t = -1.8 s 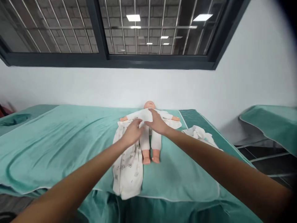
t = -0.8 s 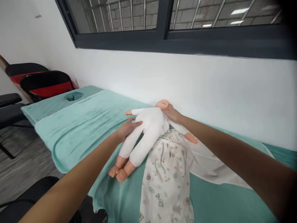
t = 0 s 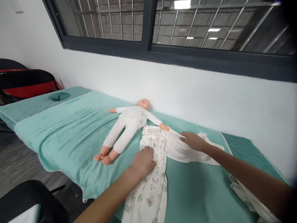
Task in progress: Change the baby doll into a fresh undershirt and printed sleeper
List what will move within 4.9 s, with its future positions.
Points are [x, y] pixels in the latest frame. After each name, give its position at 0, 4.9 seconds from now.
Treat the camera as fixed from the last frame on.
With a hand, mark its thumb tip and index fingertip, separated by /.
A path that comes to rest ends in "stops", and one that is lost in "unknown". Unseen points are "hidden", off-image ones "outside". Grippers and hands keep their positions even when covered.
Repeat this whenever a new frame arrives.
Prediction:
right hand: [181, 138]/[182, 139] outside/[155, 217]

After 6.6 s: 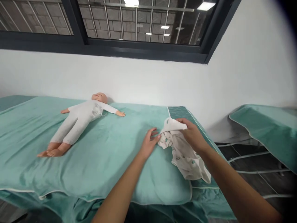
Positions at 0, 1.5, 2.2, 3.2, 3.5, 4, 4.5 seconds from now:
teal-print white baby shirt: [167, 138] [139, 152] [113, 160] [128, 142] [131, 139] [130, 137] [123, 143]
teal-print white baby pants: [187, 152] [232, 154] [197, 166] stops
left hand: [161, 135]/[158, 129] [124, 130]/[128, 130] [120, 128]/[118, 127] [126, 135]/[128, 130] [128, 131]/[126, 124] [128, 130]/[127, 125] [116, 152]/[114, 155]
right hand: [178, 128]/[174, 122] [254, 134]/[253, 132] [142, 121]/[141, 120] [141, 135]/[140, 128] [143, 131]/[148, 125] [141, 131]/[144, 126] [147, 158]/[151, 158]

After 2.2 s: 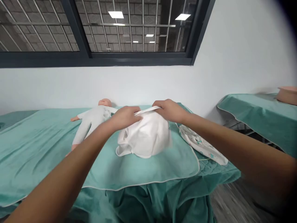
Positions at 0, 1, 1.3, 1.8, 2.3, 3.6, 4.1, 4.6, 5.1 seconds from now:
baby doll with white cloth body: [97, 116] [97, 116] [97, 116] [97, 116] [97, 116] [127, 114] [152, 122] [151, 125] [153, 127]
teal-print white baby shirt: [145, 133] [144, 131] [144, 131] [143, 128] [141, 130] [139, 121] [139, 121] [129, 126] [134, 132]
left hand: [141, 116]/[137, 118] [138, 128]/[138, 125] [138, 126]/[135, 121] [138, 125]/[136, 122] [133, 142]/[130, 147] [119, 115]/[125, 120] [145, 125]/[147, 129] [135, 127]/[135, 128] [124, 123]/[124, 125]
right hand: [156, 109]/[154, 110] [150, 127]/[148, 122] [150, 125]/[153, 119] [148, 126]/[150, 121] [159, 144]/[161, 145] [130, 98]/[136, 100] [154, 107]/[156, 107] [131, 123]/[131, 119] [131, 120]/[132, 118]

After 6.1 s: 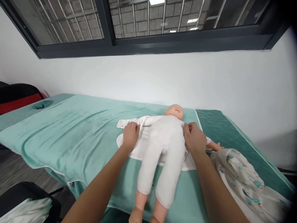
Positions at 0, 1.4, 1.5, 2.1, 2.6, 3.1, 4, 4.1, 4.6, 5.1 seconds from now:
baby doll with white cloth body: [167, 135] [158, 124] [156, 122] [154, 121] [151, 121] [157, 130] [154, 134] stops
teal-print white baby shirt: [142, 138] [185, 154] [185, 153] [183, 148] [197, 139] [178, 137] [155, 132] [154, 133] [153, 133] [147, 137]
left hand: [139, 127]/[137, 129] [185, 127]/[189, 122] [186, 129]/[190, 125] [178, 123]/[182, 121] [177, 126]/[178, 123] [183, 120]/[178, 114] [136, 149]/[135, 140] [136, 155]/[136, 144] [133, 151]/[134, 144] [128, 147]/[129, 144]
right hand: [185, 125]/[187, 128] [172, 136]/[170, 129] [173, 138]/[169, 131] [186, 137]/[192, 140] [210, 123]/[210, 129] [184, 146]/[176, 126] [171, 155]/[171, 142] [169, 158]/[170, 144] [174, 151]/[176, 142] [160, 156]/[157, 149]

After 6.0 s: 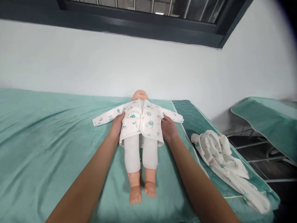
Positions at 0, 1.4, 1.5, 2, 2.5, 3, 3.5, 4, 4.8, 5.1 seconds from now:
teal-print white baby shirt: [142, 122] [145, 123] [144, 122] [148, 124] [137, 136] hidden hidden hidden hidden hidden
teal-print white baby pants: [223, 162] [215, 150] [213, 149] [214, 149] [217, 156] hidden hidden hidden hidden outside
left hand: [126, 112]/[131, 113] [106, 132]/[109, 131] [102, 133]/[101, 132] [151, 128]/[148, 118] [170, 141]/[175, 127] unknown
right hand: [165, 114]/[156, 116] [221, 147]/[227, 152] [220, 148]/[228, 150] [222, 152]/[228, 147] [234, 151]/[228, 140] unknown

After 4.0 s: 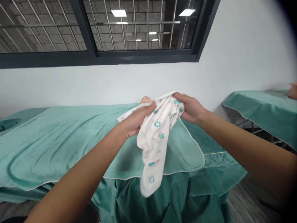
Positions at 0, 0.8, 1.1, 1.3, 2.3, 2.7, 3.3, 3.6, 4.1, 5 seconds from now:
teal-print white baby pants: [156, 136] [154, 128] [144, 130] [149, 128] [149, 130] [150, 131] [155, 150] [155, 148] [148, 139] [148, 132]
left hand: [157, 104]/[165, 113] [143, 117]/[147, 114] [152, 110]/[152, 108] [160, 120]/[155, 123] [154, 112]/[155, 109] [155, 116]/[158, 115] [160, 143]/[160, 142] [162, 141]/[163, 142] [156, 126]/[154, 123] [152, 123]/[151, 121]
right hand: [172, 96]/[163, 100] [163, 91]/[157, 91] [155, 122]/[149, 117] [155, 107]/[154, 107] [158, 125]/[150, 121] [162, 111]/[156, 109] [162, 142]/[159, 143] [163, 139]/[162, 140] [164, 124]/[163, 125] [162, 124]/[164, 120]

